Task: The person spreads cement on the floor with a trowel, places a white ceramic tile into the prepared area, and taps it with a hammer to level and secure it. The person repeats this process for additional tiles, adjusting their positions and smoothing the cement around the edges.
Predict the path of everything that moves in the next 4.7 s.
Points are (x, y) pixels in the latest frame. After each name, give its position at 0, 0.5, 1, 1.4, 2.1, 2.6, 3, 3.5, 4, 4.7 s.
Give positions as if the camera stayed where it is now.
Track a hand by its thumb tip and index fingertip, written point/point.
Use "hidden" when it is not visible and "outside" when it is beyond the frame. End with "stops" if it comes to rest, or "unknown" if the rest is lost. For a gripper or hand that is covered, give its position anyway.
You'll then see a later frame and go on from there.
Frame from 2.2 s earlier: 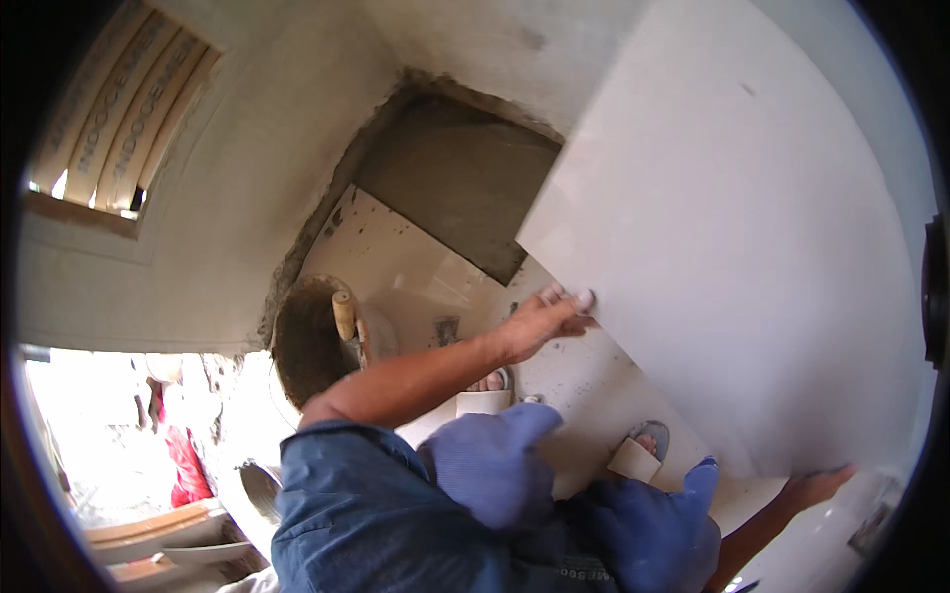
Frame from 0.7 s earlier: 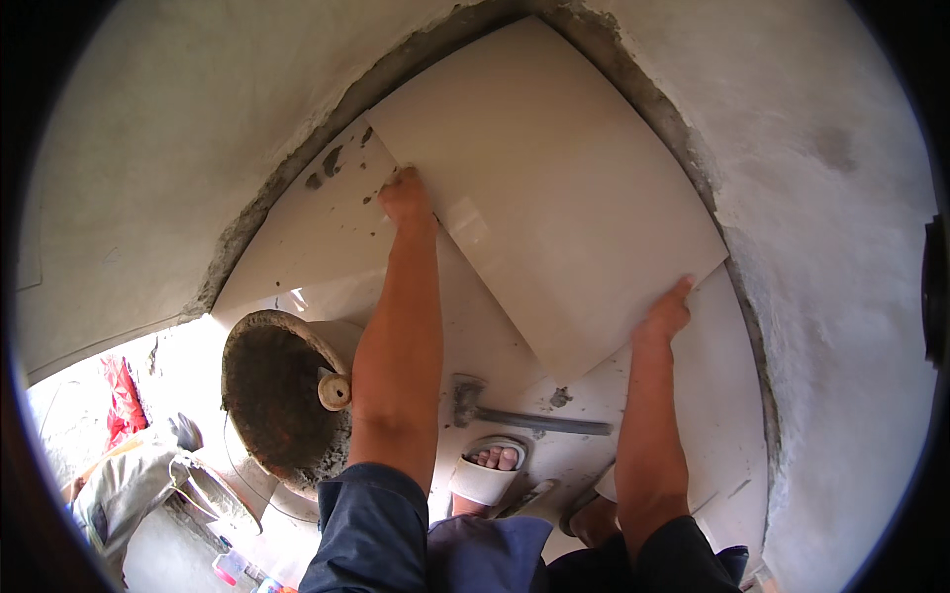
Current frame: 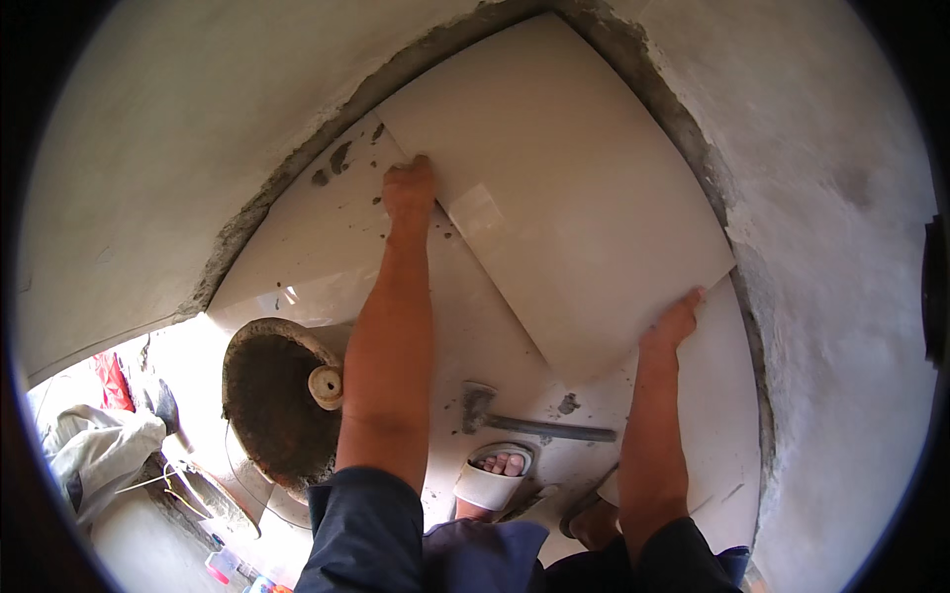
large white ceramic tile: (557, 193) (557, 197) (563, 183) (561, 183) (558, 188) (563, 185) (565, 184) (565, 203) (562, 221) (573, 199)
left hand: (423, 158)/(414, 175) (422, 164)/(409, 168) (423, 148)/(420, 169) (426, 145)/(427, 169) (440, 169)/(436, 191) (432, 163)/(427, 188) (432, 163)/(429, 184) (434, 162)/(430, 184) (436, 165)/(434, 186) (421, 174)/(418, 191)
right hand: (702, 287)/(675, 288) (694, 288)/(660, 292) (701, 282)/(678, 286) (703, 280)/(683, 283) (693, 278)/(679, 280) (681, 273)/(668, 293) (684, 267)/(667, 293) (683, 266)/(671, 296) (683, 266)/(675, 294) (674, 278)/(664, 300)

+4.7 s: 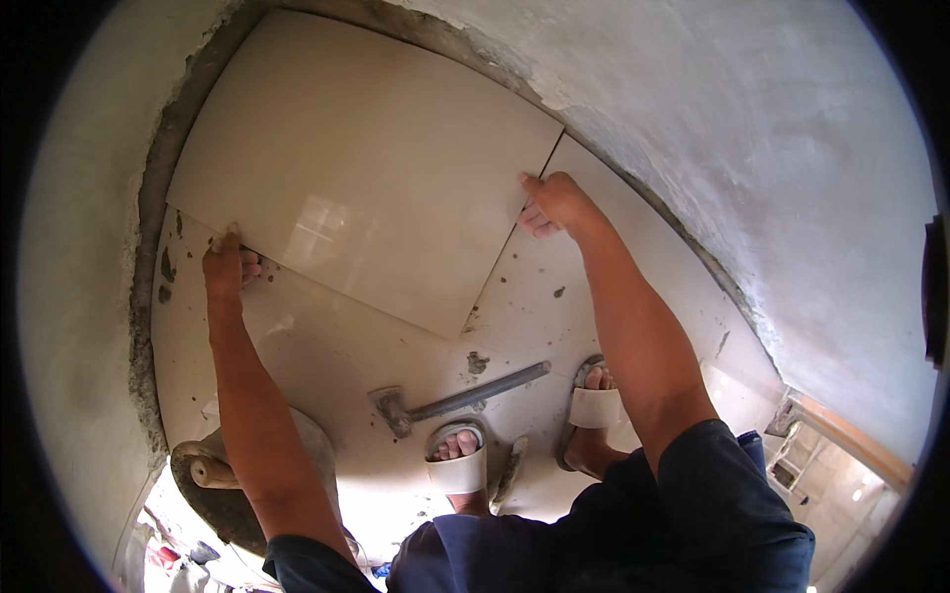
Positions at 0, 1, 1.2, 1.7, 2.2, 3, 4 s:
large white ceramic tile: (371, 163) (389, 164) (382, 158) (357, 147) (351, 155) (357, 153) (360, 161)
left hand: (234, 229)/(243, 244) (261, 210)/(265, 221) (264, 218)/(267, 220) (270, 219)/(277, 230) (327, 267)/(327, 268) (298, 262)/(313, 265) (275, 234)/(289, 241)
right hand: (521, 177)/(526, 202) (537, 155)/(554, 179) (544, 158)/(557, 180) (550, 161)/(559, 179) (534, 174)/(536, 193) (517, 179)/(515, 198) (505, 193)/(512, 211)

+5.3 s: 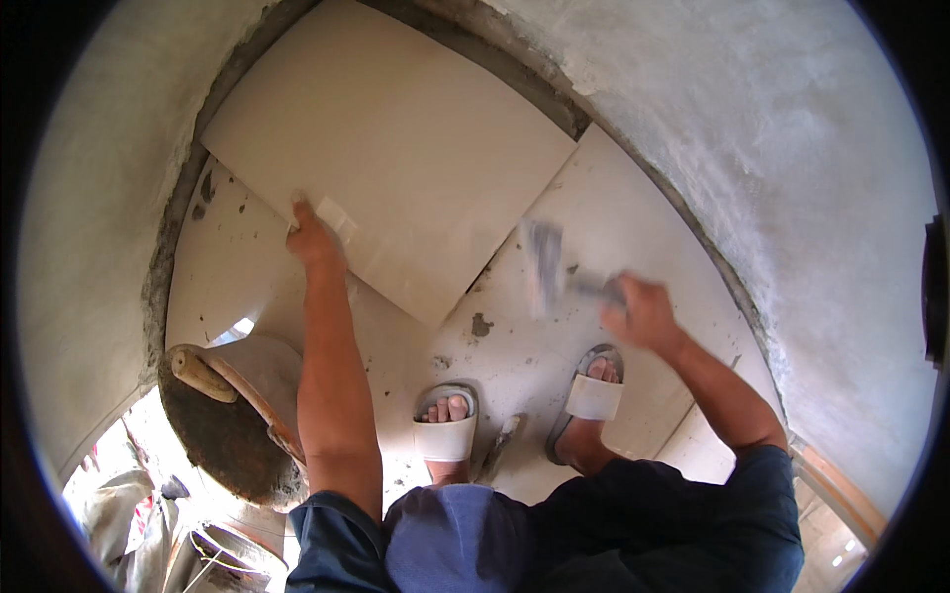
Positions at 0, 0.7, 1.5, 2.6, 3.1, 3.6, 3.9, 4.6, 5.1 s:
large white ceramic tile: (386, 148) (388, 152) (390, 148) (382, 144) (384, 144) (399, 135) (400, 120) (407, 131) (416, 138)
small metal hatchet: (576, 282) (564, 117) (618, 284) (612, 273) stops
left hand: (296, 198)/(315, 208) (298, 198)/(310, 208) (297, 201)/(306, 214) (298, 203)/(310, 213) (298, 199)/(304, 210) (310, 201)/(329, 210) (315, 188)/(332, 193) (326, 183)/(337, 207) (333, 177)/(350, 211)
right hand: (591, 310)/(608, 296) (569, 146)/(601, 155) (624, 305)/(643, 298) (561, 128)/(573, 127) (491, 235)/(494, 255) (514, 221)/(517, 239) (521, 210)/(522, 228) (520, 195)/(529, 222) (524, 187)/(538, 214)

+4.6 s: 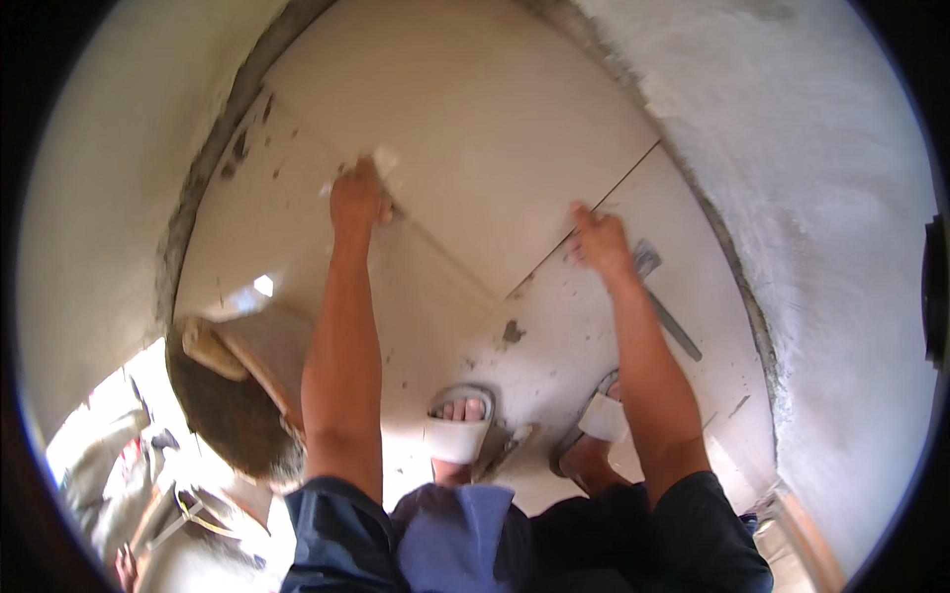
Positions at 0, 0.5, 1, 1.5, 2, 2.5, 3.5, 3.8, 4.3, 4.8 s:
large white ceramic tile: (468, 119) (485, 124) (479, 121) (466, 112) (446, 108) (445, 100) (474, 115) stops
rubber mallet with wooden handle: (508, 451) (508, 451) (508, 451) (508, 451) (508, 451) (508, 451) (508, 451) (508, 451) (493, 461) (529, 499)
left hand: (371, 158)/(379, 185) (380, 154)/(393, 191) (387, 160)/(396, 196) (408, 170)/(368, 153) (420, 198)/(379, 171) (410, 205)/(366, 175) (403, 189)/(364, 161) (426, 195)/(388, 158) (415, 177)/(378, 149) (345, 51)/(313, 42)
right hand: (572, 204)/(575, 231) (578, 197)/(586, 226) (580, 194)/(591, 227) (554, 141)/(579, 111) (522, 91)/(552, 55) (498, 82)/(538, 52) (715, 389)/(727, 374) (699, 467)/(708, 457) (505, 450)/(503, 442) (524, 506)/(526, 494)

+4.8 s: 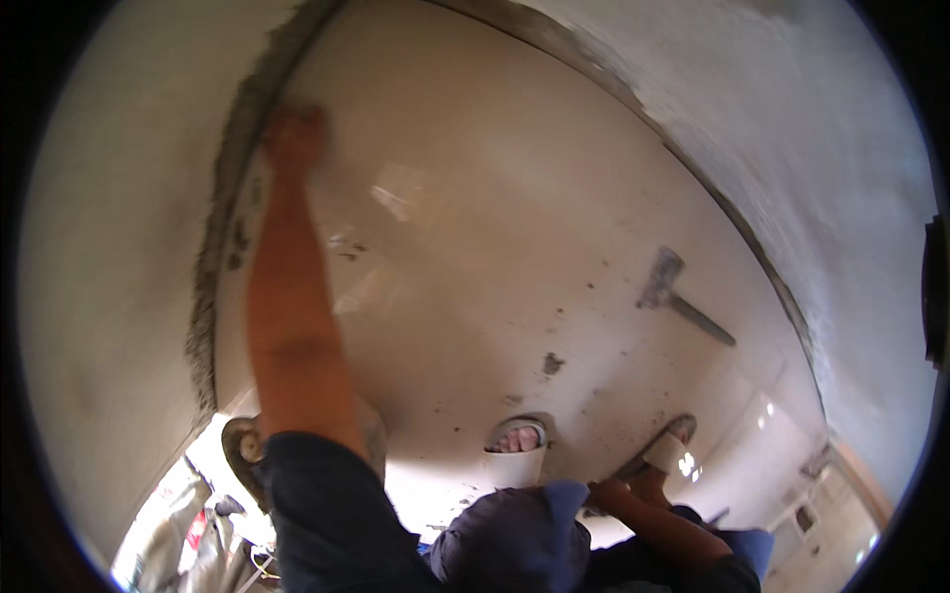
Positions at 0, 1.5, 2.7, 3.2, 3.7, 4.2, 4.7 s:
rubber mallet with wooden handle: (591, 504) (609, 185) (512, 109) (419, 41) (407, 34) (403, 43) (395, 72)
left hand: (318, 110)/(282, 107) (405, 165)/(349, 130) (445, 216)/(381, 185) unknown
right hand: (587, 511)/(587, 499) (622, 275)/(634, 284) (548, 187)/(566, 183) (460, 84)/(485, 90) (443, 75)/(472, 81) (443, 86)/(473, 94) (434, 104)/(466, 110)

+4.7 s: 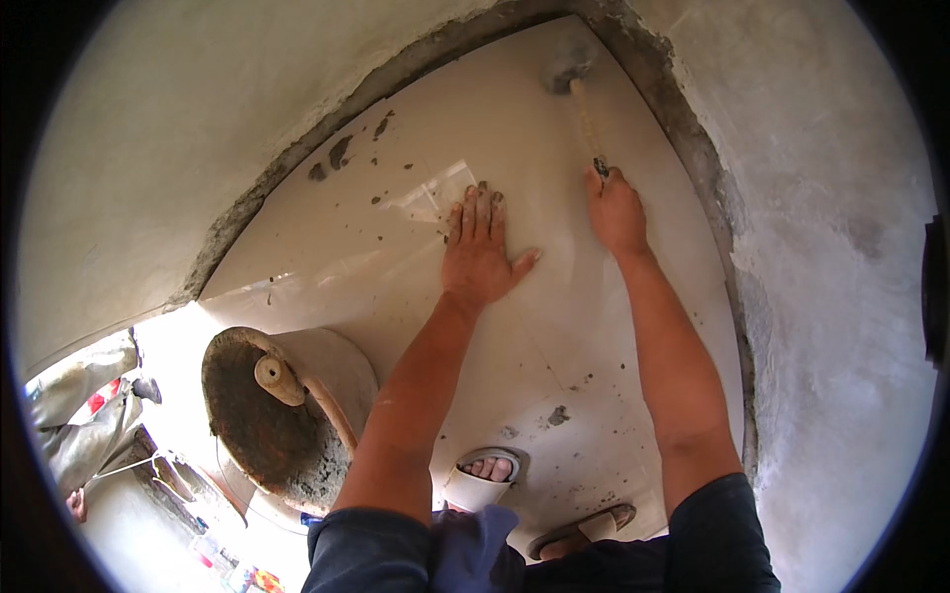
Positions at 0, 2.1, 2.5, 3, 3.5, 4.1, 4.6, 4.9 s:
rubber mallet with wooden handle: (583, 113) (711, 254) (704, 264) (690, 281) (655, 319) (648, 289) (604, 197) (566, 130)
right hand: (592, 157)/(607, 176) (673, 322)/(671, 332) (677, 330)/(677, 342) (659, 352)/(659, 362) (635, 387)/(640, 391) (622, 371)/(633, 368) (604, 268)/(616, 277) (570, 213)/(585, 221)

